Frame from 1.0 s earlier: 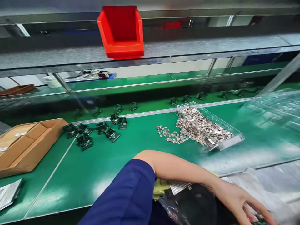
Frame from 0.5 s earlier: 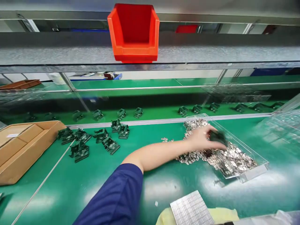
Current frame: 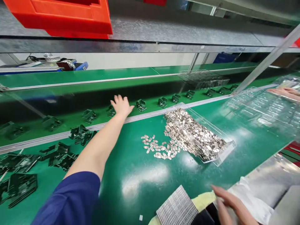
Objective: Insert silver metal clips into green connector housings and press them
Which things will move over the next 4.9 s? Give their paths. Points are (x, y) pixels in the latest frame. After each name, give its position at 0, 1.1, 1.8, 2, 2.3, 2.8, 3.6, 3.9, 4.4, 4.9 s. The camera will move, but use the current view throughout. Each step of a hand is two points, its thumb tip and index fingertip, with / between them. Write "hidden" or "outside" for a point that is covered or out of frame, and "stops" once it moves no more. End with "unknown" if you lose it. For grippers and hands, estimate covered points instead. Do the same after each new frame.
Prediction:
green connector housing: (112, 111) (130, 168) (163, 191) (167, 203) (167, 207) (170, 218) (195, 195) stops
small silver metal clip: hidden hidden (176, 205) (172, 210) hidden hidden hidden hidden hidden hidden
left hand: (134, 108)/(127, 101) (127, 181)/(129, 150) (169, 211)/(160, 181) (169, 217)/(163, 190) (164, 216)/(165, 198) (167, 221)/(168, 205) (195, 202)/(191, 183) stops

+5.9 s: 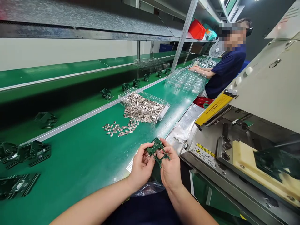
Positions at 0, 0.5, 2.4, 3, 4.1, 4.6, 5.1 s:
green connector housing: (276, 164) (276, 164) (101, 95) (103, 98) stops
green connector housing: (158, 151) (244, 193) hidden hidden hidden hidden hidden
green connector housing: (46, 119) (46, 119) (46, 119) (57, 107) (96, 148) (121, 160) (123, 161)
small silver metal clip: hidden hidden hidden hidden (126, 152) (127, 159) hidden
left hand: (156, 155)/(153, 146) (232, 187)/(243, 168) (108, 96)/(100, 91) (68, 113)/(57, 105) (110, 156)/(102, 143) (128, 168)/(122, 153) (125, 164)/(123, 155)
right hand: (158, 150)/(161, 152) (250, 211)/(264, 184) (181, 155)/(181, 149) (130, 114)/(130, 116) (129, 150)/(130, 153) (129, 161)/(129, 163) (129, 160)/(130, 162)

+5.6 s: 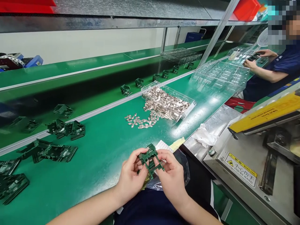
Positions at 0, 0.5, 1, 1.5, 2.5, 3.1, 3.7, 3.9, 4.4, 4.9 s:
green connector housing: (151, 159) (159, 165) (173, 140) (173, 141) (173, 141) (143, 144) (133, 145) stops
left hand: (148, 163)/(148, 152) (155, 167)/(154, 157) (172, 144)/(167, 135) (171, 145)/(167, 135) (170, 145)/(169, 135) (144, 151)/(140, 141) (133, 152)/(126, 140) (122, 165)/(118, 159) (169, 199)/(167, 197) (162, 199)/(157, 207)
right hand: (155, 160)/(154, 161) (156, 166)/(166, 166) (173, 165)/(170, 164) (167, 160)/(166, 163) (175, 170)/(173, 164) (174, 168)/(171, 167) (169, 167)/(167, 168) (169, 170)/(168, 168) (169, 194)/(169, 197) (161, 204)/(156, 205)

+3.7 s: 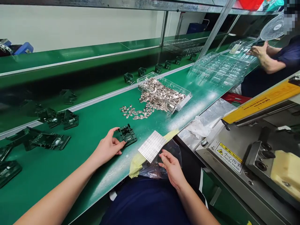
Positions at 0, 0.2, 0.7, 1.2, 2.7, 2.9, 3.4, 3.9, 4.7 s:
green connector housing: (127, 134) (126, 135) (126, 135) (126, 135) (126, 135) (125, 135) (153, 147) (159, 156) hidden
left hand: (126, 141)/(120, 130) (114, 153)/(110, 146) (159, 183)/(158, 181) (152, 183)/(147, 190) (117, 153)/(105, 137) (130, 143)/(118, 124) (153, 156)/(150, 141) (159, 163)/(155, 150) outside
right hand: (161, 155)/(160, 157) (161, 158)/(161, 156) (159, 179)/(159, 182) (151, 187)/(146, 188) (148, 162)/(148, 166) (156, 162)/(156, 164) (157, 154)/(157, 154) (159, 155)/(163, 158) unknown

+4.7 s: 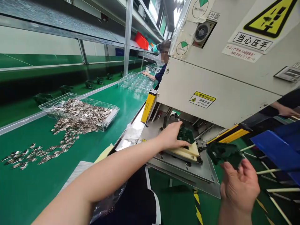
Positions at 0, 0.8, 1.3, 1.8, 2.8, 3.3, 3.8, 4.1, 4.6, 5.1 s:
green connector housing: (185, 134) (132, 163) (131, 156) outside outside stops
green connector housing: (225, 154) (184, 138) stops
green connector housing: hidden hidden hidden hidden outside outside (11, 187) outside outside outside
small silver metal clip: hidden hidden hidden hidden hidden (54, 174) (50, 180) (62, 176) (48, 194) hidden
left hand: (191, 147)/(185, 124) (132, 173)/(138, 151) (130, 167)/(136, 151) outside outside outside (21, 192)/outside outside outside outside/(9, 218)

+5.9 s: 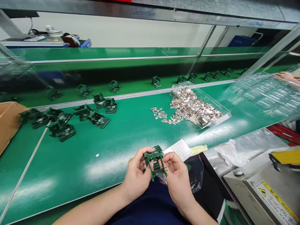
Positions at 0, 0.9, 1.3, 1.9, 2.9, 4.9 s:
green connector housing: (155, 162) (69, 156) (128, 155) (170, 162) (219, 185) hidden
left hand: (157, 161)/(154, 153) (74, 158)/(69, 153) (127, 158)/(124, 148) (162, 165)/(163, 154) (218, 190)/(214, 174) (241, 192)/(254, 186)
right hand: (159, 160)/(164, 163) (106, 156)/(105, 156) (139, 155)/(136, 157) (169, 159)/(172, 163) (222, 184)/(221, 192) unknown

